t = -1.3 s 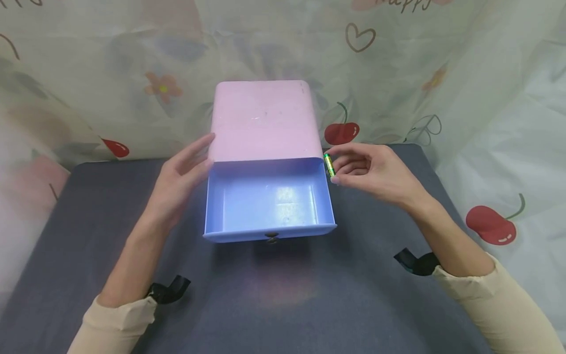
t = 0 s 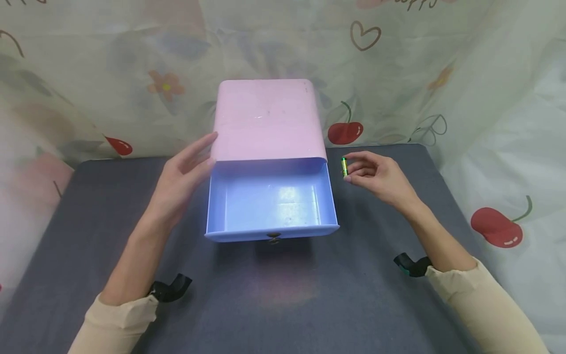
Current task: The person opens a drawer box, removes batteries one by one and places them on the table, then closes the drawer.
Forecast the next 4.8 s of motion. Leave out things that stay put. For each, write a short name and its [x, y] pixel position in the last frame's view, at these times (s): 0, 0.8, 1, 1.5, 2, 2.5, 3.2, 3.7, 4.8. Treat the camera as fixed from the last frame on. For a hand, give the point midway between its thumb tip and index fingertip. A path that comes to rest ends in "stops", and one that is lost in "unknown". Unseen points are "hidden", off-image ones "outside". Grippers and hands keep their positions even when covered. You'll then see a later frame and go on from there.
green and yellow battery: [344, 168] [339, 176] [338, 177] [336, 183] [334, 188] [334, 191] stops
right hand: [343, 169] [337, 178] [336, 179] [335, 183] [334, 188] [332, 191] [333, 190] [338, 189] [340, 207]

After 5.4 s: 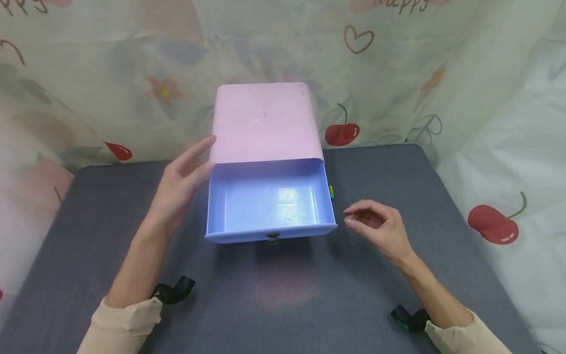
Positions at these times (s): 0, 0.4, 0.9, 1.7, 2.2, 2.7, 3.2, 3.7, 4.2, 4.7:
blue plastic drawer: [271, 201] [271, 201] [271, 201] [271, 201] [271, 201] [271, 201] [271, 201] [270, 201] [270, 197] [268, 189]
right hand: [345, 218] [348, 228] [335, 241] [307, 247] [291, 248] [281, 249] [268, 248] [265, 246] [265, 239] [263, 224]

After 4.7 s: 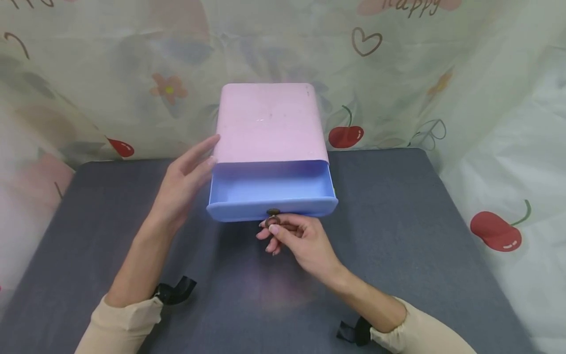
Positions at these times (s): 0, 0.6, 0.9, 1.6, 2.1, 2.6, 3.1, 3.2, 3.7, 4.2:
blue plastic drawer: [272, 190] [271, 182] [271, 178] [271, 174] stops
right hand: [266, 225] [266, 210] [264, 202] [265, 191] [264, 186] [266, 186] [272, 190] [273, 191] [281, 194] [281, 198]

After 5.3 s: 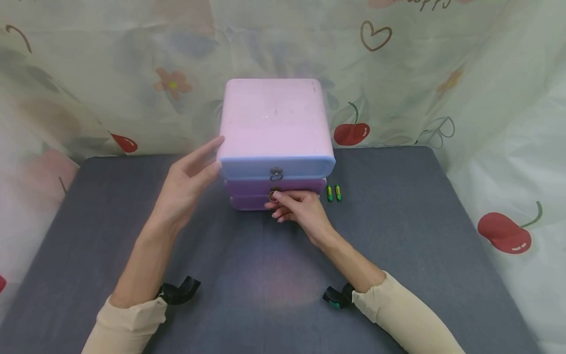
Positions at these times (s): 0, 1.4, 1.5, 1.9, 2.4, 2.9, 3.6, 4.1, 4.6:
purple plastic drawer: [275, 188] [277, 194] [277, 196] [278, 201] [279, 206] [279, 212] stops
right hand: [272, 196] [272, 210] [273, 212] [273, 221] [274, 232] [276, 243] [276, 252] [276, 257] [276, 259]

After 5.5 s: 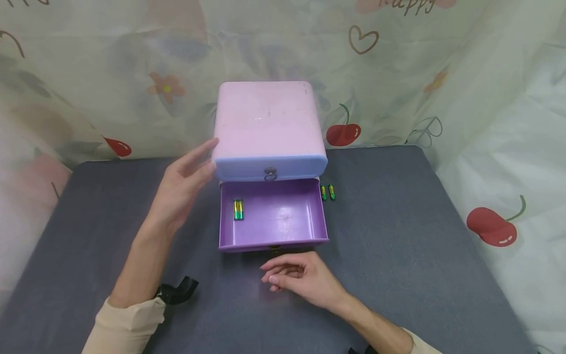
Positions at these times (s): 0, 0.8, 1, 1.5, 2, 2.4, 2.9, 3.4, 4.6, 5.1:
right hand: [269, 270] [268, 251] [266, 242] [262, 229] [259, 218] [257, 210] [256, 207] [249, 208] [242, 212] [244, 213]

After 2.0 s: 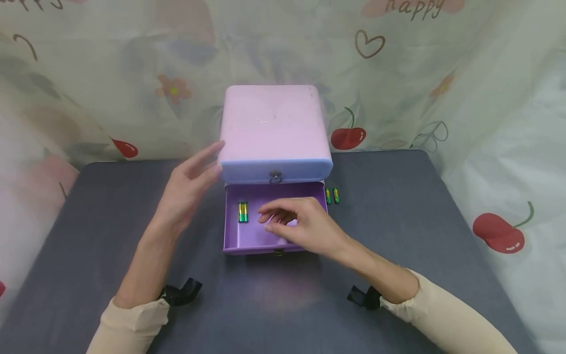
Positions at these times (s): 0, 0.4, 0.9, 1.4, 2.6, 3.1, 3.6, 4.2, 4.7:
green and yellow battery: [245, 211] [245, 211] [245, 211] [245, 211] [245, 212] [245, 213] [248, 216] [255, 214] [264, 219]
right hand: [263, 220] [261, 212] [261, 209] [254, 210] [246, 214] [248, 215] [250, 217] [257, 216] [265, 221]

